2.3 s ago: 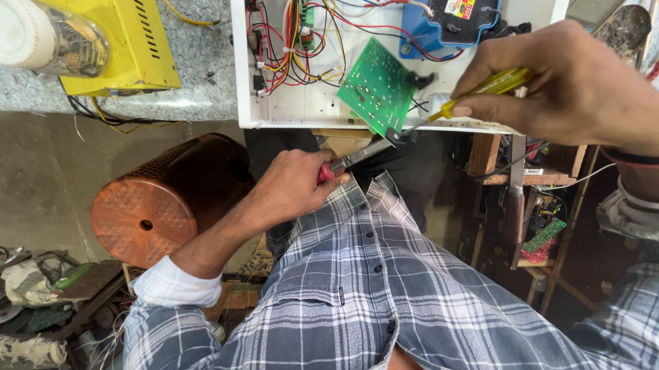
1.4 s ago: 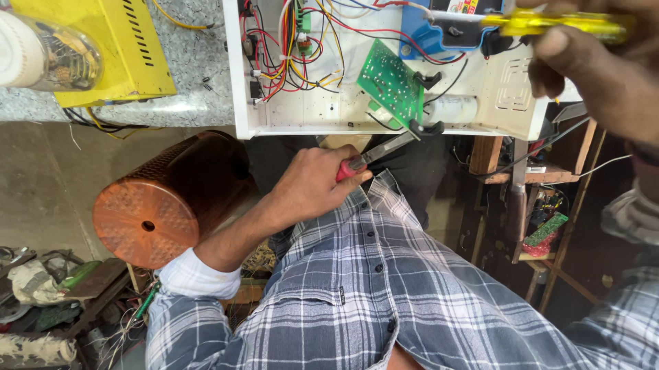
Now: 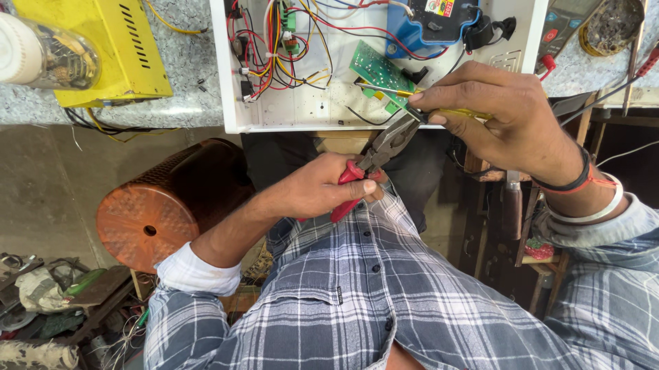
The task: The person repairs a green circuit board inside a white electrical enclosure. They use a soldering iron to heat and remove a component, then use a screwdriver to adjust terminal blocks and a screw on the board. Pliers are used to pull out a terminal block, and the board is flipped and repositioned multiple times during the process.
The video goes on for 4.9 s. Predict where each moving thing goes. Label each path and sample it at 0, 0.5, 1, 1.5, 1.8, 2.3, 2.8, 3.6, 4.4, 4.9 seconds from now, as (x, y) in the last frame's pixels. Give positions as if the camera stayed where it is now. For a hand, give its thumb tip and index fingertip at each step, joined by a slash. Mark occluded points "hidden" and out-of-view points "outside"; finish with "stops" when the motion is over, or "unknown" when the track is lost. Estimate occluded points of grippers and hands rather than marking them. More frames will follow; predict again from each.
green circuit board: (383, 78) (384, 79) (378, 86) (374, 100) stops
red-handled pliers: (367, 164) (368, 167) (369, 172) (373, 174) stops
yellow screwdriver: (435, 104) (432, 104) (429, 118) (483, 95) (477, 86) (470, 78) (463, 91) (467, 84) (471, 78) (463, 73)
black plastic bracket: (418, 111) (418, 112) (412, 126) (414, 139) (413, 141) (413, 141) (413, 149) (417, 147) (417, 147) (415, 142)
left hand: (373, 187)/(380, 187) (375, 187)/(379, 199) (386, 196)/(373, 202) (390, 207)/(374, 198) (389, 207)/(374, 199) (388, 206)/(373, 201) (389, 211)/(372, 205) (391, 206)/(376, 201) stops
right hand: (435, 118)/(419, 100) (436, 120)/(423, 100) (433, 131)/(419, 109) (481, 92)/(489, 82) (464, 77)/(475, 77) (459, 68)/(479, 75) (455, 103)/(467, 89) (459, 87)/(469, 86) (549, 32)/(499, 56) (521, 38)/(485, 56)

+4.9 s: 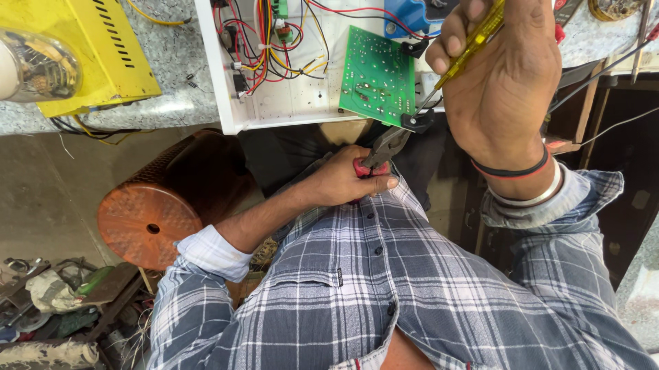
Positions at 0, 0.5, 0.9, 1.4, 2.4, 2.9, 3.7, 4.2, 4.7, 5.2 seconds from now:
yellow screwdriver: (470, 47) (460, 56) (442, 68) (464, 62) (465, 61) (468, 56) (435, 109) (434, 107) (472, 57) (481, 51)
right hand: (533, 5)/(494, 27) outside/(495, 17) outside/(464, 18) outside/(504, 28) outside/(503, 26) outside/(503, 15) outside/(514, 46) outside/(508, 45) outside/(481, 34) outside/(494, 36)

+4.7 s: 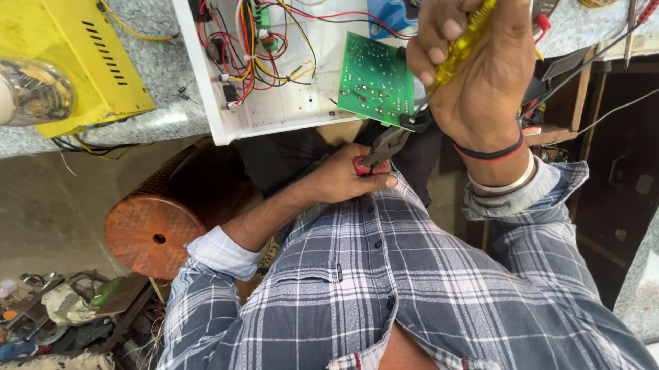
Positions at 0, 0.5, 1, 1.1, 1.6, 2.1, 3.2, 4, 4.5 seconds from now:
yellow screwdriver: (457, 53) (466, 48) (470, 31) (469, 23) (461, 32) (474, 53) hidden (452, 78) (435, 67)
black plastic bracket: (414, 121) (417, 120) (416, 116) (416, 115) (414, 110) (420, 109) (431, 96) (424, 105) hidden
left hand: (394, 186)/(377, 183) (394, 182)/(378, 182) (393, 179)/(378, 179) (393, 178)/(380, 177) (391, 175)/(381, 172) (393, 175)/(383, 172) (404, 171)/(390, 172) stops
right hand: outside/(465, 31) outside/(478, 32) outside/(473, 24) outside/(473, 17) outside/(485, 2) (472, 65)/(468, 40) outside (439, 104)/(442, 82) (435, 99)/(441, 70)

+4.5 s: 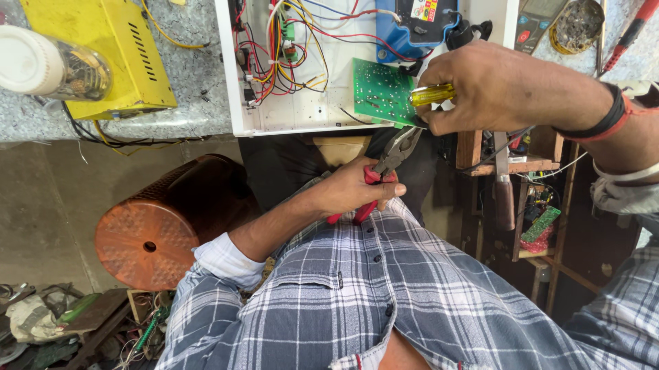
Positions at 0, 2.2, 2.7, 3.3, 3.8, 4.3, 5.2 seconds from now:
green circuit board: (386, 92) (398, 22) (374, 2) (387, 9) (378, 21) (379, 24) (385, 16)
red-handled pliers: (382, 169) outside stops
yellow screwdriver: (432, 95) (496, 15) (488, 8) (476, 32) (453, 50) (453, 46) (440, 34)
black plastic bracket: hidden (449, 37) (432, 25) (425, 44) (414, 54) (418, 53) (408, 58)
left hand: (403, 191)/(390, 195) outside (431, 37)/(420, 1) (411, 55)/(406, 38) (405, 60)/(395, 48) (403, 65)/(402, 52) (400, 53)/(392, 40)
right hand: (432, 122)/(437, 98) (457, 22)/(469, 11) (456, 18)/(441, 10) (430, 49)/(432, 38) (413, 67)/(415, 45) (417, 63)/(417, 45) (413, 53)/(405, 50)

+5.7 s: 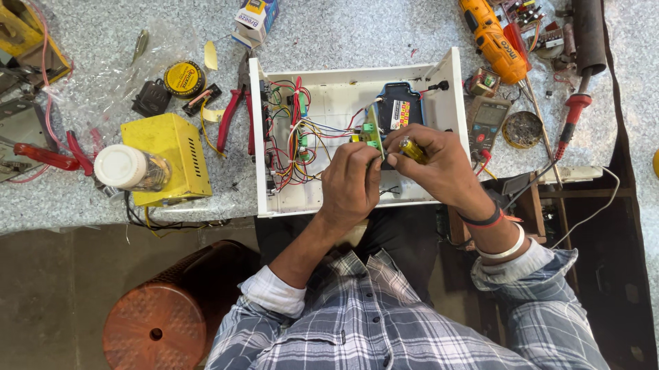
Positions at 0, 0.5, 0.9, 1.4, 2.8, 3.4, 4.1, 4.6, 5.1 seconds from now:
green circuit board: (373, 132) (369, 133) (371, 133) (370, 132) (361, 130) stops
yellow screwdriver: (413, 150) (487, 264) (473, 262) (526, 187) (413, 165) (410, 164) (412, 161) (412, 168) (413, 161)
black plastic bracket: (387, 163) (385, 164) (387, 164) (386, 164) (382, 154) (377, 153) (380, 148) (378, 156) (380, 150)
right hand: (392, 160)/(394, 156) (559, 327)/(586, 318) (568, 353)/(611, 320) (438, 187)/(447, 185) (378, 158)/(383, 145) (378, 159)/(381, 145) (380, 154)/(383, 144) (379, 162)/(382, 149) (380, 156)/(382, 144)

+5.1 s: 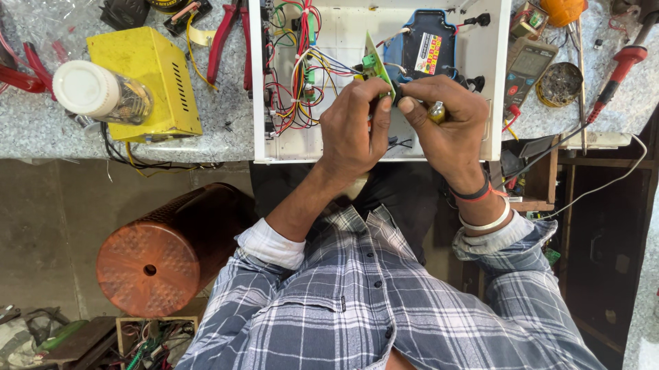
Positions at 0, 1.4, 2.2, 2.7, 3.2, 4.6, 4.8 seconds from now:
green circuit board: (377, 64) (386, 85) (369, 141) (369, 141) (369, 141) (388, 79) (387, 81)
yellow screwdriver: (437, 111) (474, 94) outside hidden hidden (458, 104) (445, 95)
black plastic bracket: (399, 95) (425, 78) outside hidden hidden hidden hidden
left hand: (389, 97)/(380, 87) (401, 96)/(392, 88) (231, 38)/(225, 40) (248, 65)/(244, 59) (272, 141)/(262, 140) (415, 132)/(404, 100) (405, 120)/(388, 90)
right hand: (399, 101)/(403, 88) (434, 86)/(433, 78) (412, 9)/outside unknown

